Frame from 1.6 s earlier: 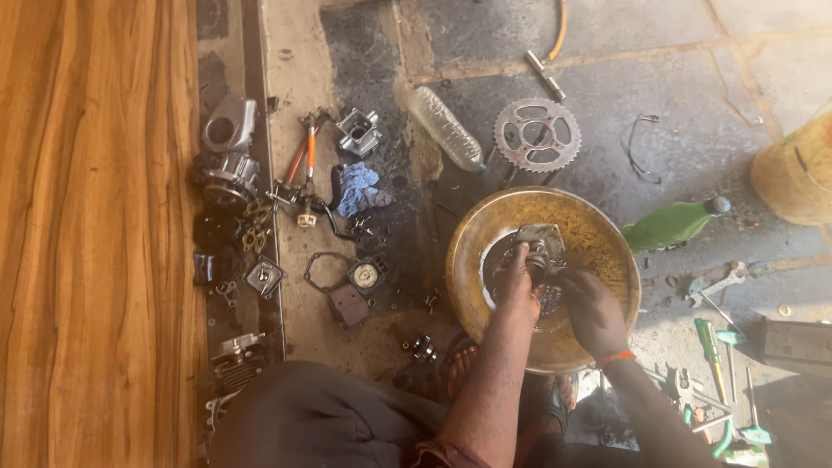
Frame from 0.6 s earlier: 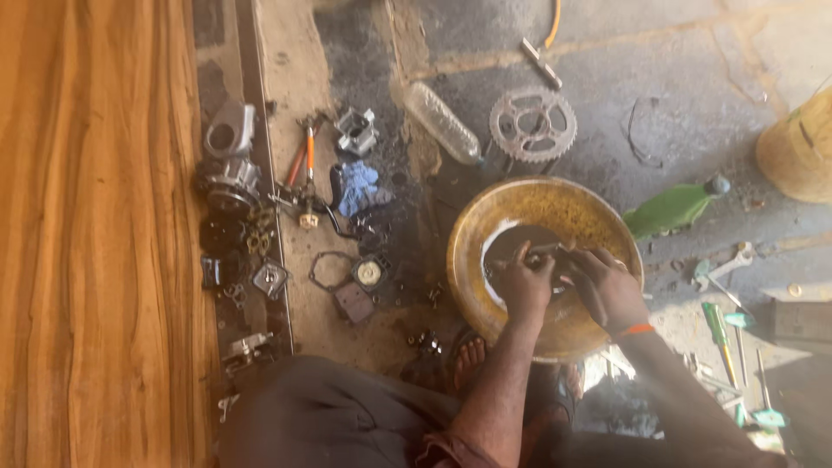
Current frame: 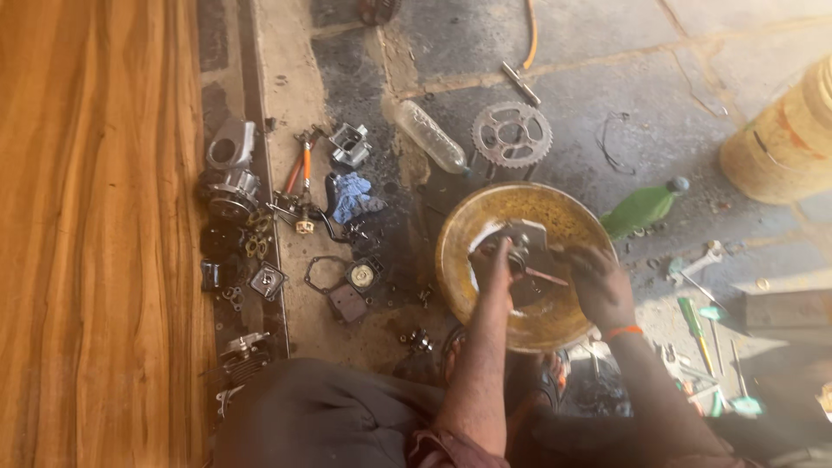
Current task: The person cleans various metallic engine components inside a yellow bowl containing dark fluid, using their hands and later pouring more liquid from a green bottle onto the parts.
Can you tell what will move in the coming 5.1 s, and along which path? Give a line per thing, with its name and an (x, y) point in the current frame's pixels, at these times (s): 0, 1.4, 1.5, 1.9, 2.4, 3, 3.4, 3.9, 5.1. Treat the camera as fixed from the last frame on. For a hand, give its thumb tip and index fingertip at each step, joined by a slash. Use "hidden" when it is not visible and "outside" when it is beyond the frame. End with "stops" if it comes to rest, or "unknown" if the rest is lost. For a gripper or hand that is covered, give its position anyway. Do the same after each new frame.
silver flanged engine housing: (523, 248) (490, 246) (499, 251) (500, 243) (493, 252) (490, 239) (494, 239) (496, 245) (536, 280)
dark-handled cleaning brush: (581, 266) (523, 265) (531, 263) (530, 263) (532, 272) (533, 286) (540, 288) (579, 271) (576, 262)
left hand: (508, 240)/(499, 247) (488, 239)/(476, 229) (484, 235)/(471, 227) (472, 239)/(492, 237) (486, 243)/(513, 238) (457, 230)/(495, 227) (474, 223)/(508, 222) (459, 225)/(489, 227) (514, 251)/(527, 262)
right hand: (572, 264)/(557, 253) (515, 267)/(511, 249) (523, 270)/(517, 253) (523, 269)/(515, 252) (534, 281)/(521, 263) (521, 276)/(512, 256) (530, 276)/(521, 258) (554, 279)/(545, 268) (538, 268)/(525, 260)

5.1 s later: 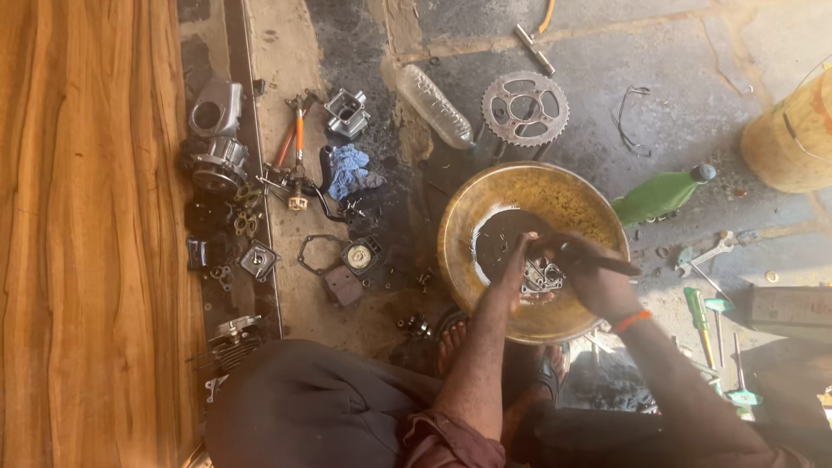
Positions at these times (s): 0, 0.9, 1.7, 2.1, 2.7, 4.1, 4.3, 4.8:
silver flanged engine housing: (541, 269) (529, 251) (528, 231) (535, 252) (541, 253) (528, 243) (527, 250) (547, 240)
dark-handled cleaning brush: (591, 260) (598, 268) (582, 252) (570, 272) (577, 281) (556, 266) (578, 267) (583, 275)
left hand: (521, 238)/(532, 249) (507, 223)/(534, 233) (509, 221)/(517, 224) (514, 226)/(532, 238) (522, 222)/(539, 240) (519, 229)/(541, 242) (529, 241)/(534, 245) (527, 246)/(538, 252)
right hand: (550, 264)/(536, 253) (569, 268)/(558, 258) (543, 254)/(537, 241) (560, 269)/(542, 257) (564, 265)/(550, 247) (544, 258)/(534, 243) (556, 254)/(542, 240) (550, 270)/(539, 249)

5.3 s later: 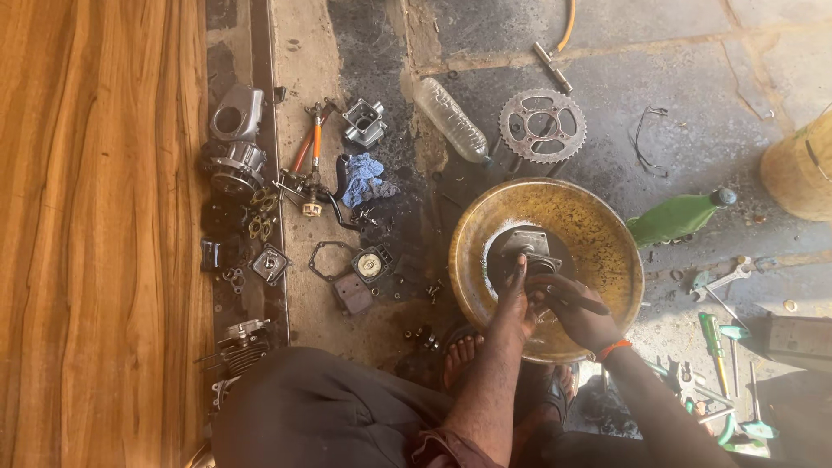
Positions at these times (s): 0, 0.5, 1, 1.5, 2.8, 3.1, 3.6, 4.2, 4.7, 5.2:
silver flanged engine housing: (533, 254) (539, 250) (541, 244) (544, 238) (531, 246) (542, 254) (514, 251) (533, 255) (537, 253) (519, 250)
dark-handled cleaning brush: (571, 298) (581, 298) (611, 283) (578, 313) (582, 288) (585, 295) (592, 275) (586, 274) (599, 286) (592, 280)
left hand: (517, 258)/(535, 267) (539, 256)/(545, 257) (552, 254)/(550, 260) (552, 248)/(553, 250) (523, 237)/(545, 251) (526, 237)/(549, 254) (508, 242)/(528, 253) (524, 254)/(534, 262) (532, 257)/(544, 266) (512, 252)/(526, 258)
right hand: (541, 296)/(529, 282) (557, 291)/(545, 272) (562, 286)/(558, 266) (572, 310)/(552, 276) (566, 292)/(559, 275) (573, 300)/(555, 282) (580, 286)/(565, 272) (565, 275)/(555, 263) (581, 284)/(575, 271) (565, 282)/(558, 272)

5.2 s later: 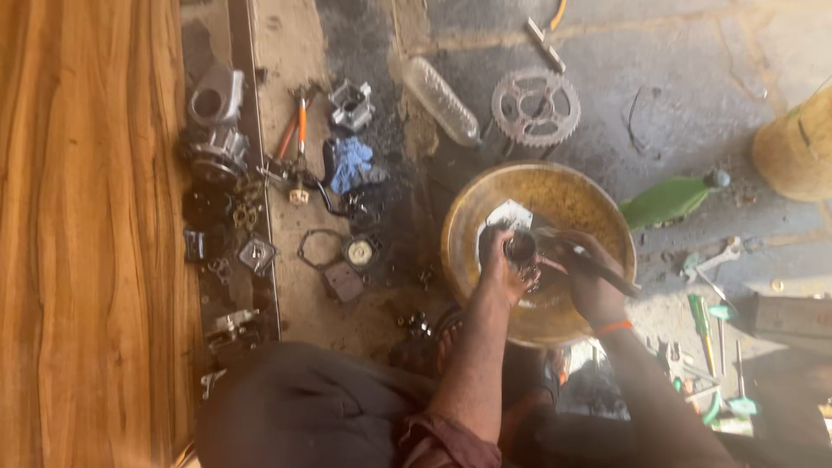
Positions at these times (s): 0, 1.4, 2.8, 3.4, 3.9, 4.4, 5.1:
silver flanged engine housing: (515, 234) (513, 226) (538, 236) (506, 224) (522, 219) (536, 227) (529, 244)
dark-handled cleaning brush: (588, 264) (580, 264) (567, 276) (574, 287) (526, 313) stops
green plastic bottle: (670, 200) (670, 200) (670, 200) (670, 200) (670, 200) (670, 200) (744, 183)
left hand: (508, 236)/(522, 242) (503, 227)/(517, 231) (535, 237)/(553, 246) (493, 219)/(517, 220) (512, 213)/(532, 220) (532, 239)/(521, 207) (520, 228)/(530, 237)
right hand: (561, 267)/(553, 257) (561, 257)/(553, 244) (556, 271)/(555, 254) (566, 290)/(554, 278) (695, 249)/(662, 250) (691, 214)/(625, 223) (720, 197)/(730, 170)

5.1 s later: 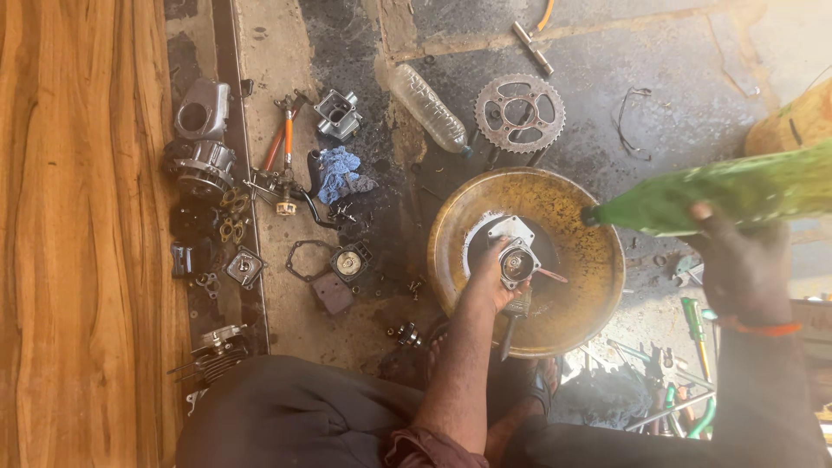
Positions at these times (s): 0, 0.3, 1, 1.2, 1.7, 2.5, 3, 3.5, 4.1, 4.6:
silver flanged engine housing: (515, 250) (539, 250) (539, 249) (544, 241) (547, 234) (537, 223) (528, 243) (540, 237) (548, 255) (522, 260)
green plastic bottle: (722, 195) (725, 240) (760, 273) (739, 271) (740, 269) (717, 300) (711, 306) (718, 306) (735, 272) (721, 281)
left hand: (505, 234)/(517, 243) (529, 236)/(533, 243) (505, 220)/(543, 234) (512, 219)/(543, 229) (547, 236)/(543, 221) (511, 215)/(529, 217) (500, 218)/(526, 222) (519, 216)/(536, 221) (539, 244)/(558, 247) (519, 234)/(553, 240)
right hand: (698, 209)/(709, 179) (633, 260)/(654, 235) (679, 286)/(712, 259) (659, 281)/(693, 263) (666, 278)/(698, 261) (652, 306)/(697, 272) (666, 315)/(710, 278) (659, 314)/(715, 272) (665, 282)/(710, 261) (670, 291)/(717, 268)

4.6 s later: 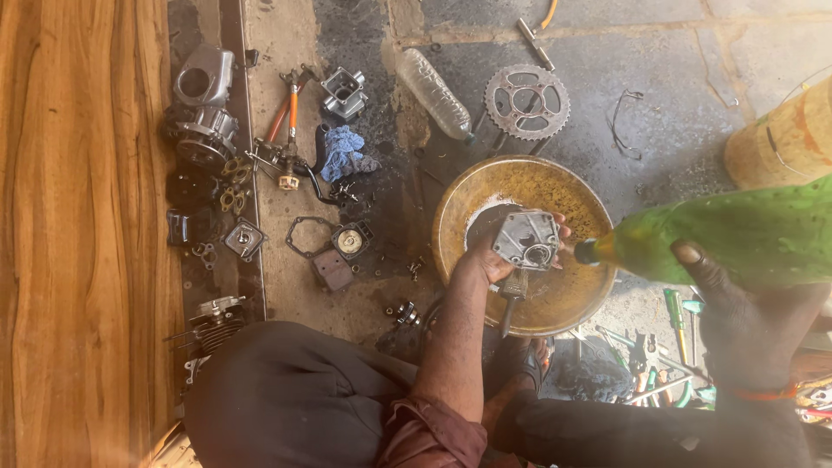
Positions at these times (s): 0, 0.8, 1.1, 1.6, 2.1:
silver flanged engine housing: (526, 239) (532, 225) (530, 233) (538, 221) (532, 220)
green plastic bottle: (725, 238) (724, 224) (723, 209) (709, 219) (704, 202)
left hand: (525, 213)/(555, 221) (514, 208)/(538, 218) (510, 215)/(537, 232) (516, 211)/(541, 228) (542, 214)/(533, 211)
right hand: (680, 247)/(721, 228) (684, 227)/(730, 205) (694, 205)/(720, 195) (672, 223)/(716, 206) (717, 192)/(716, 190)

